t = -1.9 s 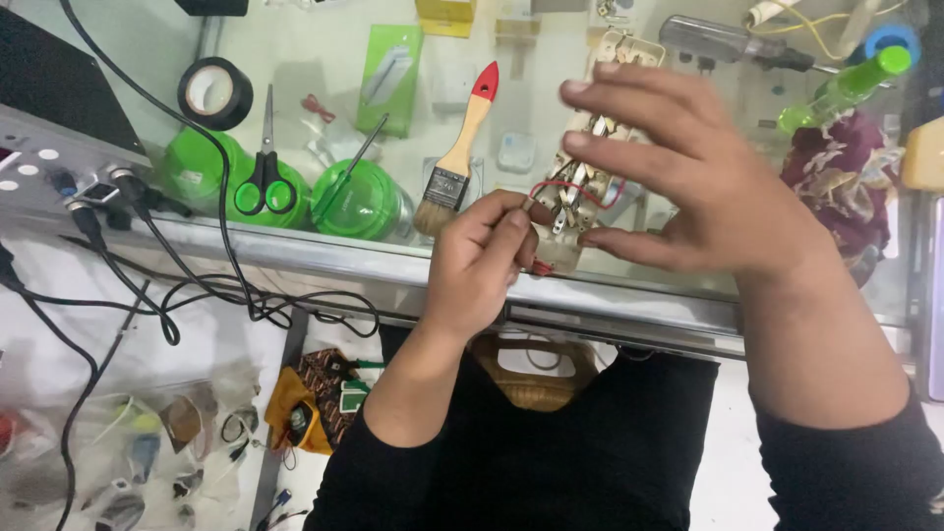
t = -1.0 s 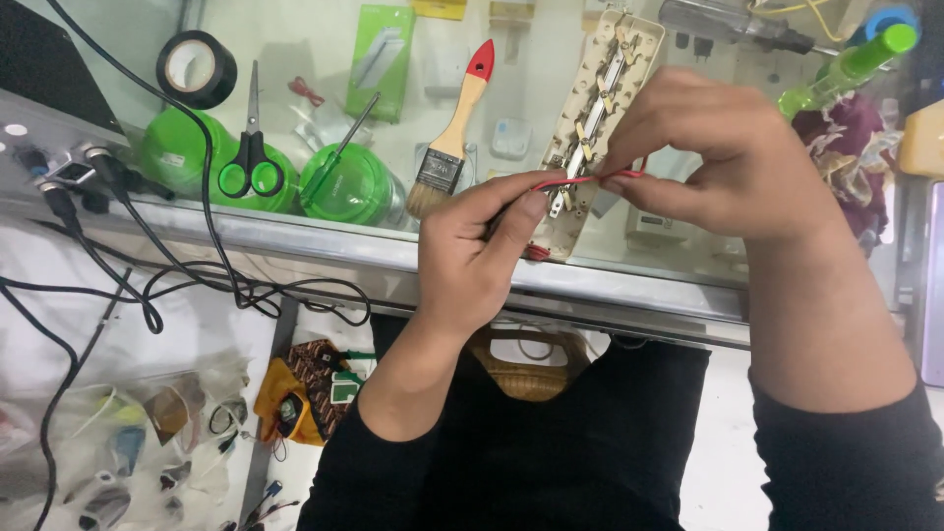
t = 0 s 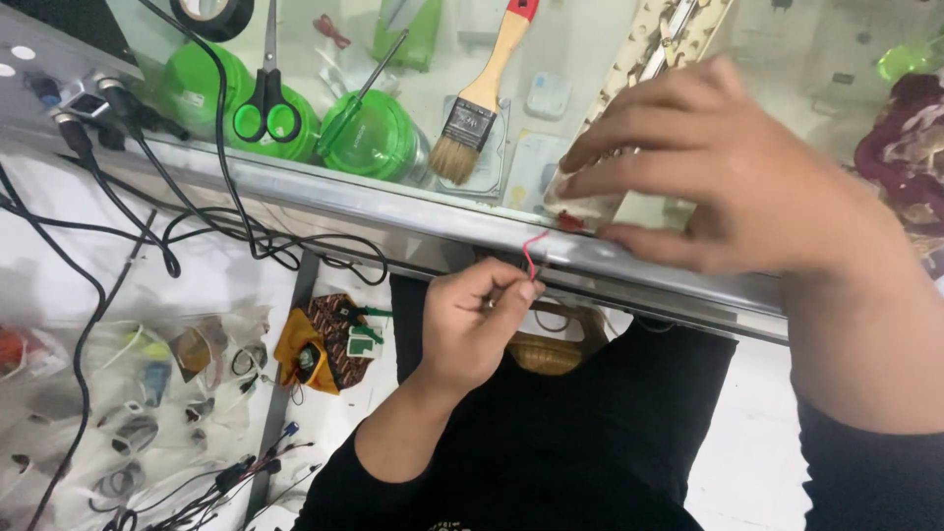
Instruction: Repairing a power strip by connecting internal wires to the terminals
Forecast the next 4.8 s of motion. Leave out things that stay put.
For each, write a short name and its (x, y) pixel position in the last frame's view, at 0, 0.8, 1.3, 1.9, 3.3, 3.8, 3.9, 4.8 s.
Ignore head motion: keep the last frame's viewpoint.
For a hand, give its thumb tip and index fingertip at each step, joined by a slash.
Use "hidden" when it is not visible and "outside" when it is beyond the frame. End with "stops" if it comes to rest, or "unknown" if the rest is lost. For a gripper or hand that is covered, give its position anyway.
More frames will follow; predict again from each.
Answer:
beige cable with red and black wire ends: (531, 265) (573, 246) (516, 272) (489, 262) (511, 249) (508, 262) (511, 278) (550, 249)
power strip base with metal contacts: (643, 71) (643, 71) (643, 71) (624, 81) (620, 90) (625, 100) stops
left hand: (527, 286)/(535, 293) (566, 247)/(566, 237) (532, 257)/(526, 258) (502, 250)/(493, 262) (523, 231)/(532, 229) (526, 231)/(534, 236) (537, 246)/(525, 246) (565, 234)/(565, 229)
right hand: (598, 247)/(568, 207) (588, 267)/(588, 254) (582, 244)/(562, 233) (575, 249)/(554, 217) (549, 239)/(548, 211) (562, 253)/(558, 216) (586, 245)/(560, 215) (592, 241)/(568, 219)

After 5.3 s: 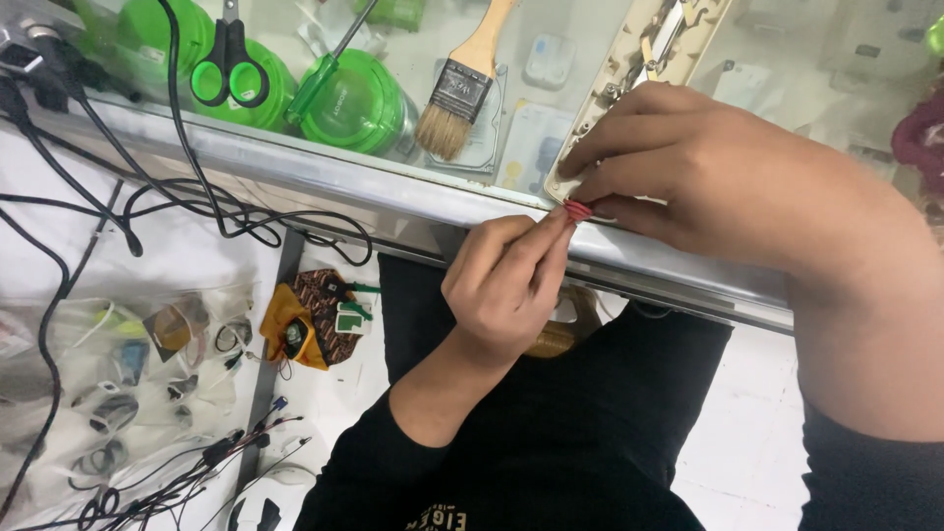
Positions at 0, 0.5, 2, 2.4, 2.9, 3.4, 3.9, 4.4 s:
beige cable with red and black wire ends: (572, 221) (566, 225) (544, 231) (589, 205) (592, 221) (568, 241) (592, 214) (565, 246)
power strip base with metal contacts: (646, 68) (646, 66) (641, 65) (643, 68) (633, 77) (640, 62) (628, 75) (627, 72)
left hand: (568, 220)/(563, 213) (571, 222)/(558, 206) (528, 233)/(527, 239) (547, 216)/(547, 230) (585, 242)/(574, 242) (545, 304)/(551, 268) (570, 262)/(555, 249) (554, 295)/(531, 269)
right hand: (588, 220)/(578, 199) (587, 219)/(584, 202) (620, 193)/(610, 179) (644, 206)/(626, 195) (602, 223)/(589, 215) (616, 192)/(625, 200) (608, 213)/(593, 200) (629, 187)/(591, 183)

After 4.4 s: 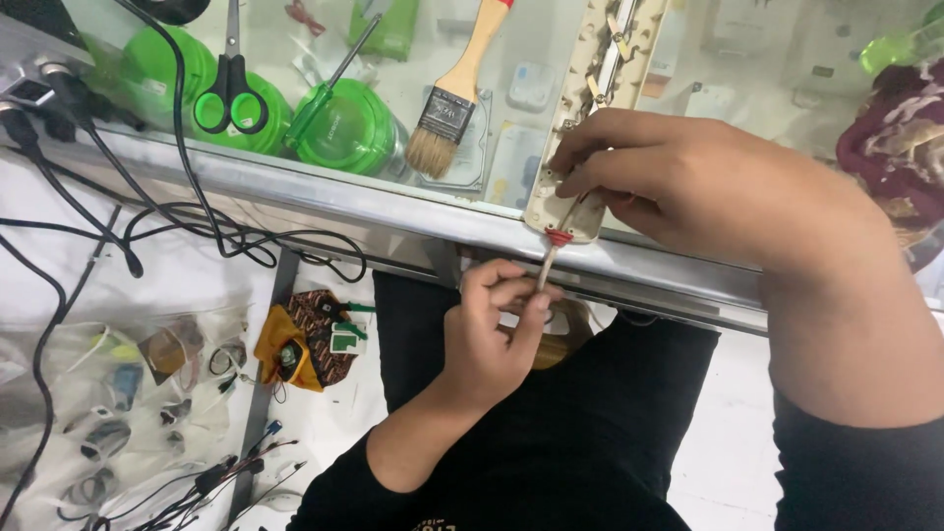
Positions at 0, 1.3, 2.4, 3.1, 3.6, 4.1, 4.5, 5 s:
beige cable with red and black wire ends: (552, 254) (591, 196) (643, 83) (656, 55) (528, 28) (512, 31) (459, 39) (477, 34)
power strip base with metal contacts: (599, 94) (607, 82) (593, 97) (607, 105) (510, 102) (488, 105) (495, 122) (513, 128)
power strip cover with round sockets: hidden hidden hidden hidden hidden outside (779, 155) (735, 124)
wooden paintbrush with red tip: (457, 83) (457, 83) (457, 83) (457, 83) (419, 74) (410, 70) (418, 65) (418, 65)
left hand: (543, 301)/(521, 277) (596, 222)/(558, 204) (599, 234)/(558, 238) (653, 141)/outside (530, 63)/(549, 53) (513, 64)/(519, 61) (475, 78)/(479, 70) (482, 79)/(503, 55)
right hand: (607, 198)/(573, 194) (638, 196)/(627, 188) outside outside unknown

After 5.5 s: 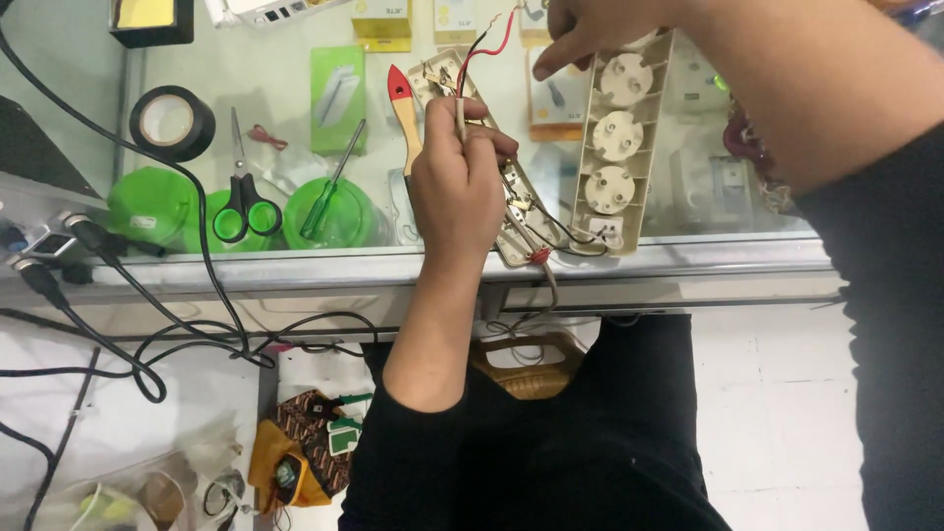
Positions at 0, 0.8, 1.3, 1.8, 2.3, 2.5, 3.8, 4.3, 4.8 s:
beige cable with red and black wire ends: (460, 112) (470, 110) (468, 114) (498, 117) (539, 132) (530, 124) (609, 82) (533, 73) (549, 81)
power strip base with metal contacts: (501, 168) (506, 170) (502, 166) (507, 167) (495, 170) (498, 171) (523, 213) stops
power strip cover with round sockets: (619, 130) (591, 136) (604, 117) (604, 93) stops
left hand: (470, 138)/(483, 121) (479, 120)/(494, 116) (483, 127)/(480, 97) (498, 136)/(511, 108) (529, 151)/(542, 111) (523, 146)/(529, 103) (632, 78)/(630, 53) (576, 43)/(566, 59) (587, 59)/(577, 64)
right hand: (538, 80)/(589, 64) (634, 38)/(604, 50) (618, 249)/(618, 181) (656, 218)/(646, 151) (611, 200)/(633, 100) (605, 195)/(598, 89) (609, 69)/(627, 74) (667, 31)/(660, 31) (598, 55)/(605, 59)

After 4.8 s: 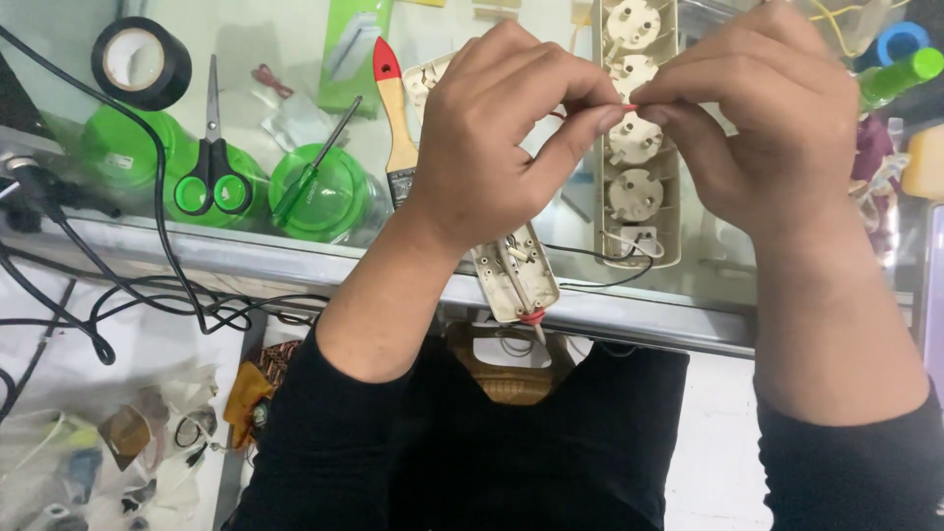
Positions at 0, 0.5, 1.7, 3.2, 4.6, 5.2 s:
beige cable with red and black wire ends: (568, 118) (516, 256) (470, 179) (593, 262) (559, 381) (554, 371)
left hand: (618, 106)/(604, 111) (600, 89)/(600, 101) (511, 146)/(513, 135) (634, 270)/(648, 285) (735, 277)/(705, 306) (707, 278)/(656, 290)
right hand: (637, 94)/(646, 98) (683, 101)/(689, 47) (720, 89)/(700, 87) (666, 251)/(660, 234) (666, 293)/(657, 294) (655, 287)/(654, 288)

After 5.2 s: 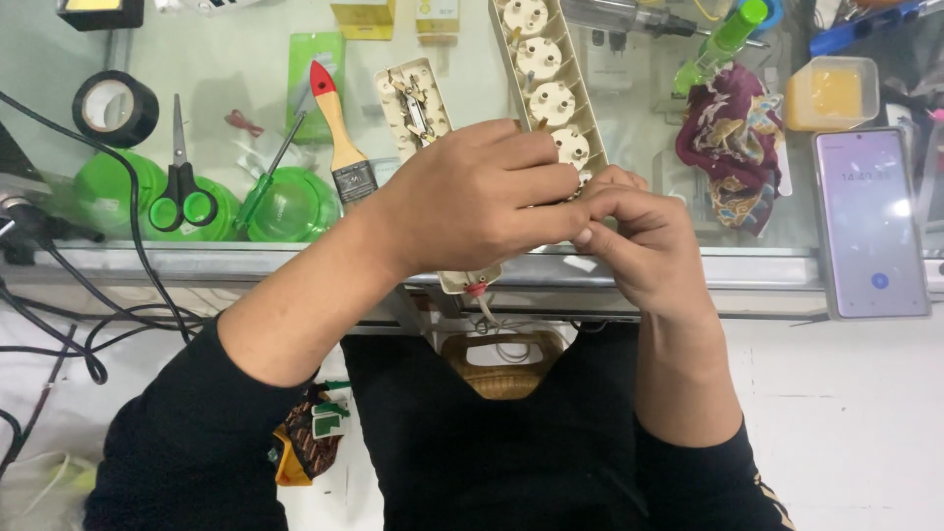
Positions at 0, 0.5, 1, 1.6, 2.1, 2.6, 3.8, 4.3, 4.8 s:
beige cable with red and black wire ends: (485, 307) (526, 166) (529, 170) (526, 173) (523, 172) (520, 173) (520, 173) (526, 177) (519, 173)
left hand: (585, 193)/(551, 214) (539, 227)/(523, 257) (534, 217)/(531, 246) (511, 237)/(504, 255) (510, 218)/(534, 236) (518, 247)/(514, 241) (520, 243)/(506, 245) (496, 212)/(513, 211) (522, 221)/(512, 231)
right hand: (569, 226)/(572, 229) (529, 244)/(539, 247) (536, 247)/(542, 254) (528, 248)/(535, 251) (534, 242)/(538, 251) (526, 251)/(535, 254) (528, 245)/(529, 247) (525, 243)/(527, 248) (528, 239)/(538, 247)

